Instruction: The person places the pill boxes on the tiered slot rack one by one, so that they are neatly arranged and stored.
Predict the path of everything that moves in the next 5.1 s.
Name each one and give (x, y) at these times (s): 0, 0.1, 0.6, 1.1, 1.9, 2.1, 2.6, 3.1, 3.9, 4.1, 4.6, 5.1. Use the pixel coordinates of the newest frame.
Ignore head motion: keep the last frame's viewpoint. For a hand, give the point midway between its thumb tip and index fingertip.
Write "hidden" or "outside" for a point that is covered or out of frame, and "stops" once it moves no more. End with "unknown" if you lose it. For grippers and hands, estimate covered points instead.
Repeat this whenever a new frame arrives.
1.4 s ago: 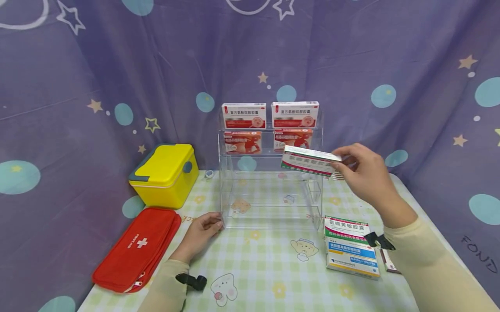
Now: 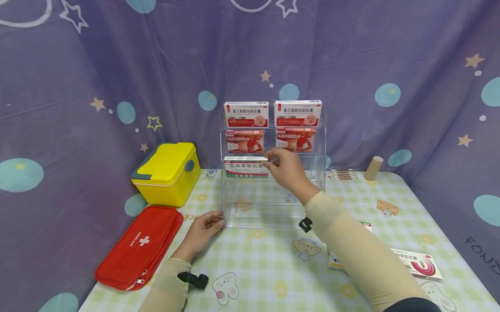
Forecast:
white pill box with green and red stripe: (366, 227) (366, 227) (366, 227) (366, 227) (352, 230) (352, 229) (352, 230) (353, 227) (354, 225) (354, 225) (363, 191) (338, 150)
right hand: (258, 160) (258, 160) (272, 160) (334, 195) (356, 227) (357, 229) (359, 230) (361, 227) (363, 222) (362, 219) (377, 194) (355, 155)

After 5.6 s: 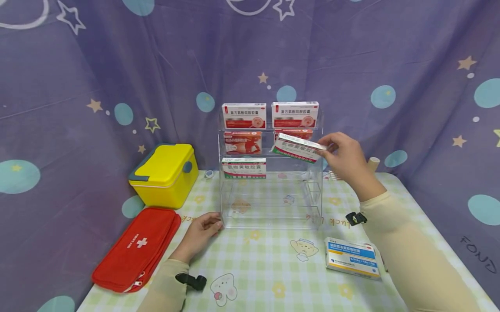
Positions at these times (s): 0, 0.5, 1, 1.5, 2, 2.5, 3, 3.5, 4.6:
white pill box with green and red stripe: (299, 148) (293, 167) stops
white pill box with pink swirl: (399, 260) (399, 260) (399, 260) (399, 260) (399, 260) (399, 260) (410, 263) stops
right hand: (314, 149) (303, 161) (302, 162) (305, 161) (362, 198) (410, 250) (418, 261) (419, 260) (420, 250)

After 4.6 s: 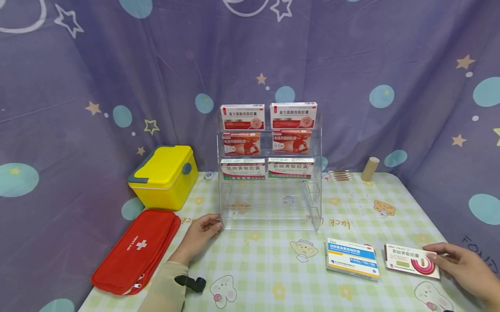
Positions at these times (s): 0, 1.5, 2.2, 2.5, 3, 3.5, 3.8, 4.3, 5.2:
white pill box with pink swirl: (412, 261) (402, 213) (298, 185) (271, 185) (248, 191) (241, 195) stops
right hand: (420, 250) (418, 214) (312, 186) (280, 185) (255, 189) (248, 192) (249, 193) (249, 193) (284, 202)

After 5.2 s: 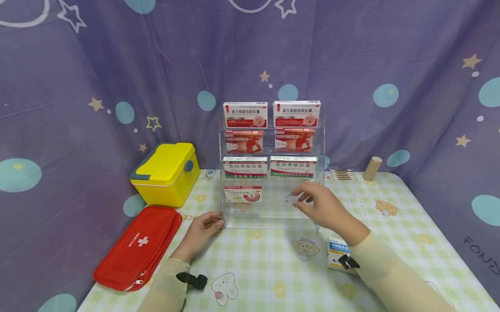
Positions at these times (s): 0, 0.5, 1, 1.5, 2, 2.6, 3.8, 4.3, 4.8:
blue and white pill box: (340, 256) (340, 256) (340, 256) (362, 261) (363, 262) (363, 263) (361, 247) (345, 200) (308, 177)
right hand: (286, 201) (343, 225) (365, 243) (361, 249) (361, 253) (361, 253) (362, 232) (350, 198) (316, 174)

